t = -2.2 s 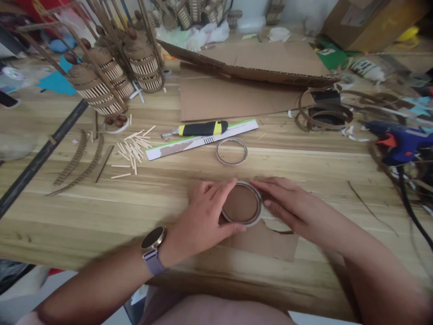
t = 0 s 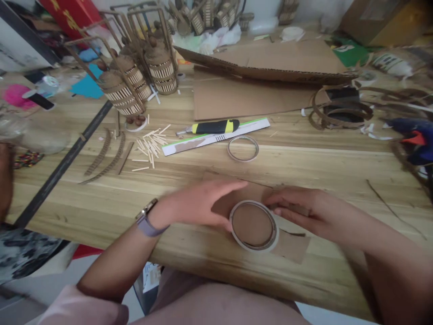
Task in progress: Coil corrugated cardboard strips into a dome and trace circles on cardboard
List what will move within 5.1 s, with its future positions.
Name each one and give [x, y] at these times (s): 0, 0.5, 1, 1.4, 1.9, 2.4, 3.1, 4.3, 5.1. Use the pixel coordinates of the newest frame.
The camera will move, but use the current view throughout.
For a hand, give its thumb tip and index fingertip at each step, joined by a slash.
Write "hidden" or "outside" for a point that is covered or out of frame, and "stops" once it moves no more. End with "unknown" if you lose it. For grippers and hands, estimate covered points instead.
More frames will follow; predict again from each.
left hand: [237, 226]/[251, 185] [215, 174]/[220, 167] [244, 253]/[247, 200] [242, 250]/[248, 199] [242, 246]/[248, 201] [241, 249]/[246, 198] [249, 246]/[250, 197] [246, 229]/[247, 195] [188, 133]/[186, 126]
right hand: [274, 209]/[263, 210] [279, 214]/[262, 194] [277, 243]/[279, 192] [274, 242]/[275, 191] [274, 240]/[274, 192] [273, 239]/[274, 192] [274, 238]/[274, 191] [309, 199]/[289, 187] [273, 179]/[260, 175]

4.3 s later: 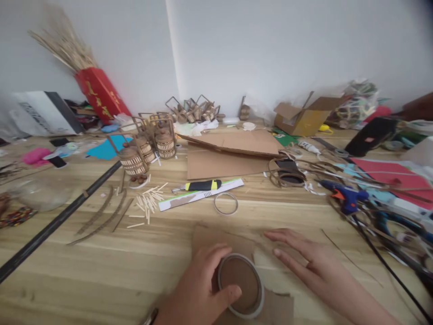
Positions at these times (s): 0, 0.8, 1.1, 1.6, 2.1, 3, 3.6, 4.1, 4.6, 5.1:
black and clear pen: [182, 189] [183, 187] [182, 181] [182, 185] [277, 275] [276, 279] stops
left hand: [233, 289]/[231, 249] [181, 190]/[180, 184] [171, 181]/[170, 177] [169, 184]/[167, 184] outside/[235, 258] [245, 324]/[234, 249] outside/[234, 250] [243, 319]/[234, 251] [243, 315]/[233, 253] [245, 321]/[233, 256]
right hand: [273, 248]/[261, 238] [248, 231]/[241, 228] [252, 237]/[244, 233] [249, 231]/[244, 200] [256, 301]/[256, 263] [261, 304]/[256, 270] [260, 305]/[254, 269] [262, 309]/[255, 269] [262, 306]/[255, 269] [261, 304]/[255, 269]

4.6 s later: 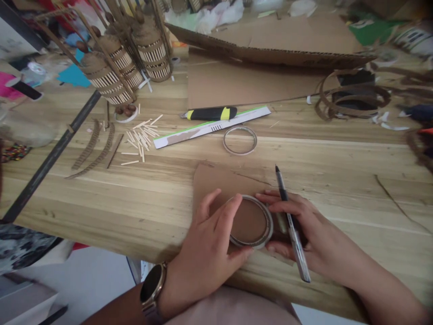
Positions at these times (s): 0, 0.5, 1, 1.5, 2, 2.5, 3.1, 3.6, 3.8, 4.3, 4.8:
black and clear pen: [292, 224] [293, 223] [293, 223] [342, 237] [311, 234] [318, 228] [310, 243] [318, 251] [308, 249] [313, 237] [317, 221]
right hand: [267, 240]/[268, 212] [267, 239]/[268, 212] [268, 239]/[268, 212] [304, 222]/[282, 210] [260, 220]/[251, 217] [268, 213]/[258, 209] [257, 223]/[249, 218] [259, 230]/[250, 229] [256, 230]/[248, 225] [261, 226]/[254, 227] [274, 223]/[273, 245]

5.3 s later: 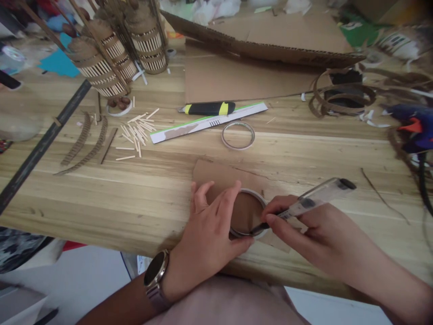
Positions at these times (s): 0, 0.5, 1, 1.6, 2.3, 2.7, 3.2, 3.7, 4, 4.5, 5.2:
black and clear pen: [302, 206] [293, 231] [325, 231] [286, 199] [275, 191] [348, 179] [298, 211] [325, 273] [368, 215] [278, 191] [318, 213]
right hand: [268, 213]/[277, 240] [261, 226]/[259, 212] [283, 208]/[271, 197] [253, 212]/[256, 227] [255, 208]/[260, 219] [278, 193]/[274, 199] [256, 213]/[250, 210] [279, 224]/[272, 226] [301, 207]/[294, 216] [258, 204]/[268, 219] [267, 210]/[261, 208]

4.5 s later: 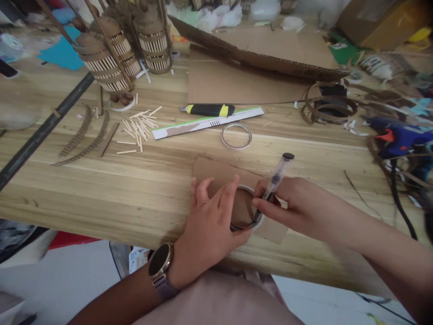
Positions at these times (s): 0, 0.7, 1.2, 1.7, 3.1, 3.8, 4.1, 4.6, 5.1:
black and clear pen: [273, 186] [306, 204] [299, 220] [329, 228] [287, 204] [293, 186] [278, 186] [323, 188] [284, 197]
right hand: [254, 198]/[262, 211] [262, 202]/[256, 202] [259, 205]/[250, 203] [268, 208]/[261, 208] [252, 206]/[247, 215] [261, 198]/[264, 211] [258, 202]/[263, 214] [263, 194]/[259, 198] [247, 206]/[243, 207]

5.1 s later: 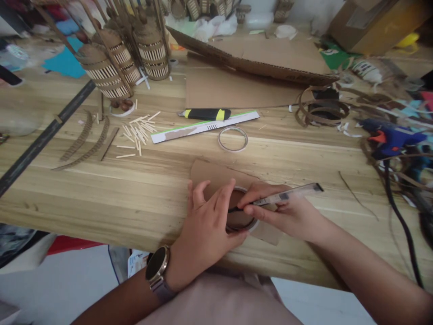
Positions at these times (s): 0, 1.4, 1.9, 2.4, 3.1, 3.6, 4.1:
white tape roll: [239, 210] [201, 171] [214, 188] [213, 187] [227, 202] [243, 208] [251, 210]
small flat cardboard piece: [236, 200] [236, 200] [235, 206] [242, 205] [251, 205] [252, 190] [253, 186]
black and clear pen: [277, 198] [295, 235] [299, 238] [307, 224] [317, 209] [296, 162] [296, 225]
left hand: [242, 229]/[233, 182] [196, 188]/[196, 192] [209, 202]/[206, 210] [206, 206]/[202, 179] [203, 219]/[210, 182] [223, 232]/[231, 196] [242, 233]/[256, 188]
right hand: [242, 207]/[238, 209] [272, 237]/[275, 233] [277, 241]/[278, 234] unknown

